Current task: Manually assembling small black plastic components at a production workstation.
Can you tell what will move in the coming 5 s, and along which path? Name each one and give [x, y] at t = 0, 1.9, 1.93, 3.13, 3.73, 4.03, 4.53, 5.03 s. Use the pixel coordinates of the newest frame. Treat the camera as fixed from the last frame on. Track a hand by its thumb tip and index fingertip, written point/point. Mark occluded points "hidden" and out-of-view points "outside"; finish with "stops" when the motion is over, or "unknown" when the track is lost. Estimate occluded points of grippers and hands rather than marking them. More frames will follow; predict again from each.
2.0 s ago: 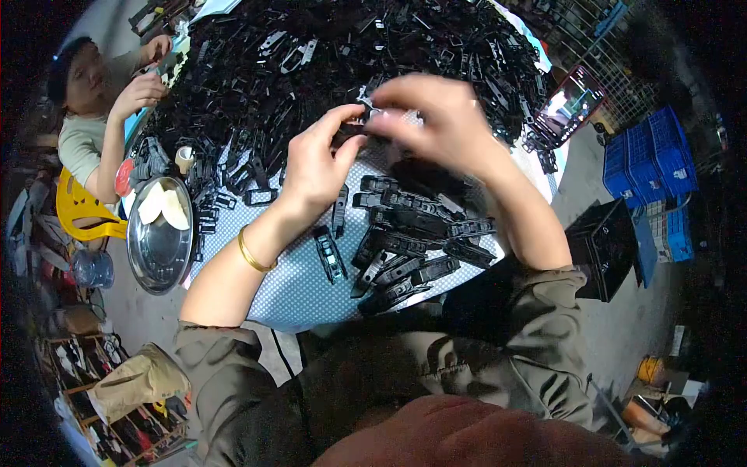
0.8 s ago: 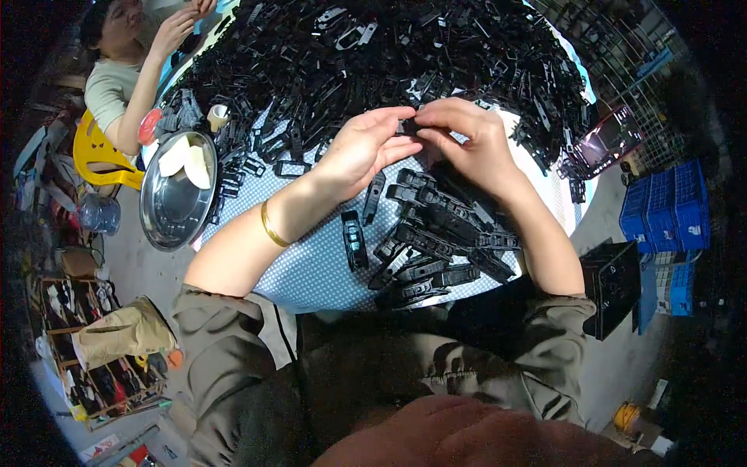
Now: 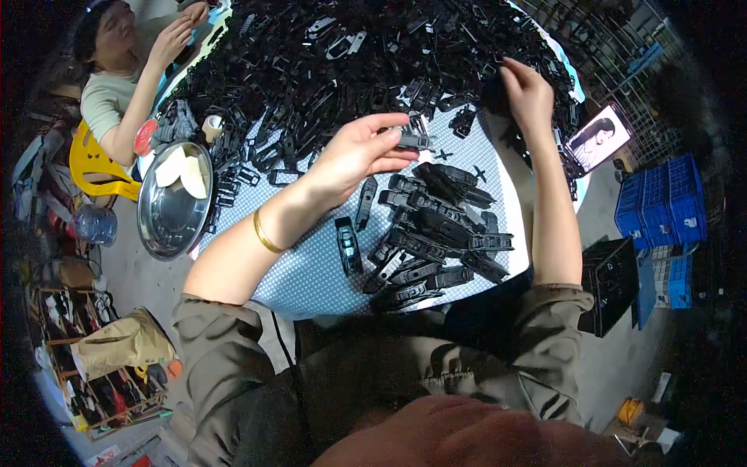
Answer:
black plastic clip part: [413, 139] [398, 126] [400, 125] hidden hidden hidden hidden hidden
left hand: [398, 129]/[406, 119] [401, 126]/[406, 102] [402, 126]/[408, 102] [393, 119]/[406, 108] [382, 114]/[389, 109] [387, 125]/[396, 117] [388, 122]/[403, 109] [372, 107]/[378, 97]
right hand: [504, 69]/[507, 59] [420, 135]/[416, 127] [423, 134]/[417, 126] [414, 126]/[415, 110] [450, 135]/[446, 120] [431, 135]/[422, 121] [417, 141]/[405, 127] [416, 130]/[422, 97]

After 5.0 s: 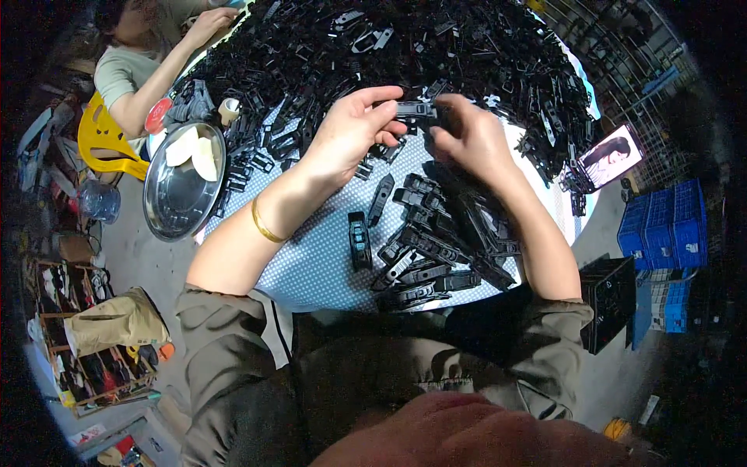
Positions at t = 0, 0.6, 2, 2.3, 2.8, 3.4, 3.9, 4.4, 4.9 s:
black plastic clip part: [413, 110] [428, 130] hidden hidden hidden hidden hidden hidden hidden
black plastic clip part: hidden hidden hidden [413, 141] [426, 141] [426, 121] [417, 128] [426, 114] [435, 155]
left hand: [396, 104]/[402, 95] [411, 129]/[423, 118] [445, 226]/[463, 209] [426, 156]/[438, 127] [427, 161]/[435, 121] [408, 109]/[416, 115] [410, 113]/[429, 116] [413, 112]/[430, 110] [426, 148]/[436, 133]
right hand: [436, 132]/[444, 100] [439, 118]/[444, 116] [494, 128]/[488, 116] [466, 147]/[465, 136] [439, 147]/[434, 133] [455, 134]/[449, 119] [444, 154]/[433, 134] [437, 147]/[426, 130] [492, 95]/[485, 81]

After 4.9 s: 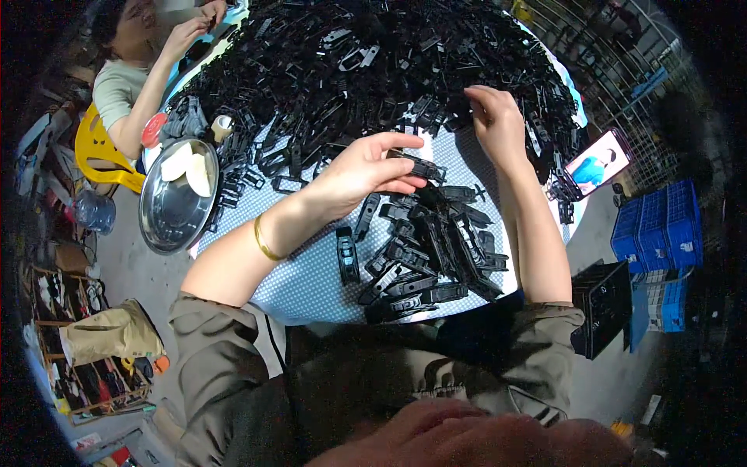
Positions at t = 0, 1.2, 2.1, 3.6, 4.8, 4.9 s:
black plastic clip part: [420, 168] [408, 147] [406, 137] hidden hidden hidden
bunch of assembled black plastic clips: [420, 257] [420, 257] [420, 257] [437, 290] hidden hidden
left hand: [411, 162]/[421, 146] [395, 140]/[407, 133] [403, 138]/[410, 116] [418, 326]/[431, 274] [363, 324]/[369, 327] [359, 327]/[364, 334]
right hand: [477, 106]/[470, 93] [470, 86]/[465, 71] [423, 143]/[411, 123] [452, 300]/[471, 256] [467, 329]/[472, 317] [464, 326]/[463, 313]

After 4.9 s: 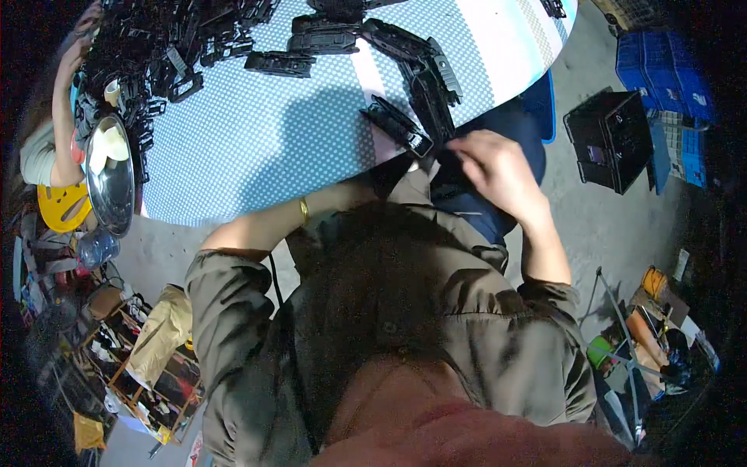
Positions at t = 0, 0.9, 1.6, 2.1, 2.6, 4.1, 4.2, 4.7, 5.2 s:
bunch of assembled black plastic clips: [397, 63] [397, 63] [397, 63] [383, 56] [395, 105] hidden hidden hidden hidden
left hand: [363, 194]/[372, 200] [349, 208]/[365, 198] [423, 98]/[447, 86] [373, 194]/[384, 159] [402, 159]/[388, 45] [324, 3]/outside outside outside [336, 28]/outside
right hand: [465, 158]/[458, 143] [440, 206]/[441, 208] [483, 114]/[486, 72] [353, 53]/outside [403, 132]/[393, 71] [582, 444]/outside [570, 446]/outside [351, 107]/[315, 67] unknown

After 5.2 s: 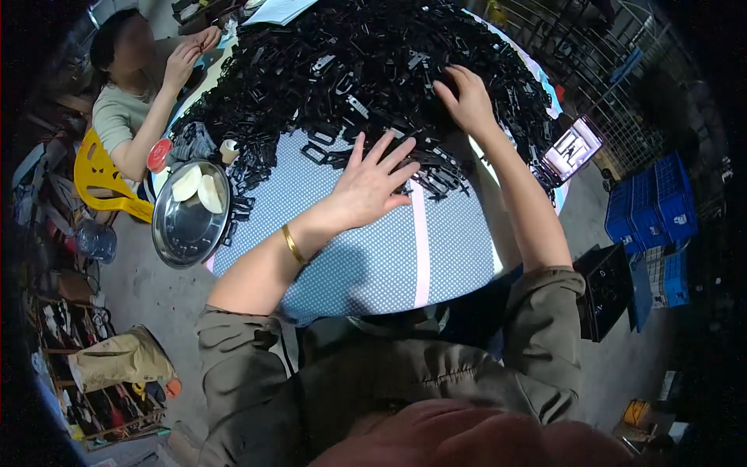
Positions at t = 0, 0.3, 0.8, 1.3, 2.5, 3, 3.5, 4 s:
black plastic clip part: hidden hidden hidden hidden [376, 157] [375, 160] [377, 161] [398, 167]
left hand: [406, 202]/[416, 166] [377, 159]/[394, 127] [361, 135]/[361, 101] [358, 131]/[360, 112] [387, 164]/[385, 152] [385, 167]/[380, 147] [377, 168]/[383, 144] [382, 159]/[393, 150]
right hand: [436, 85]/[448, 68] [374, 58]/[396, 41] [439, 78]/[454, 67] [482, 112]/[484, 100] [431, 116]/[432, 96] [399, 161]/[395, 149] [404, 172]/[390, 157] [458, 96]/[457, 81]

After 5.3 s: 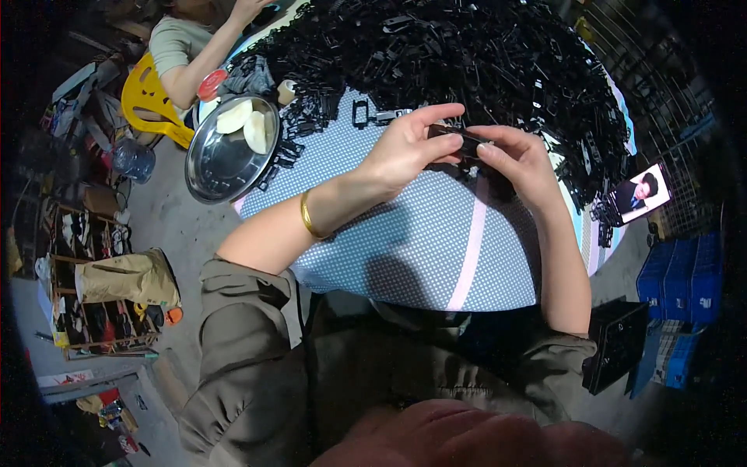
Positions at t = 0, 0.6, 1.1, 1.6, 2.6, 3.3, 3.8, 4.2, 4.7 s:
black plastic clip part: [460, 140] [454, 244] stops
black plastic clip part: hidden hidden [427, 113] [461, 167] [455, 137] [464, 138] [468, 146] [469, 149] [455, 136]
left hand: [456, 137]/[459, 112] [469, 177]/[486, 161] [445, 126]/[441, 108] [460, 170]/[461, 157] [454, 131]/[469, 120] [455, 125]/[461, 116] [456, 142]/[464, 135] [455, 143]/[467, 134] [436, 130]/[449, 119]
right hand: [479, 152]/[469, 131] [504, 147]/[507, 131] [530, 137]/[535, 123] [507, 151]/[506, 138] [478, 151]/[473, 135] [536, 137]/[542, 124] [542, 137]/[547, 123] [541, 118]/[548, 99] [521, 117]/[524, 95]

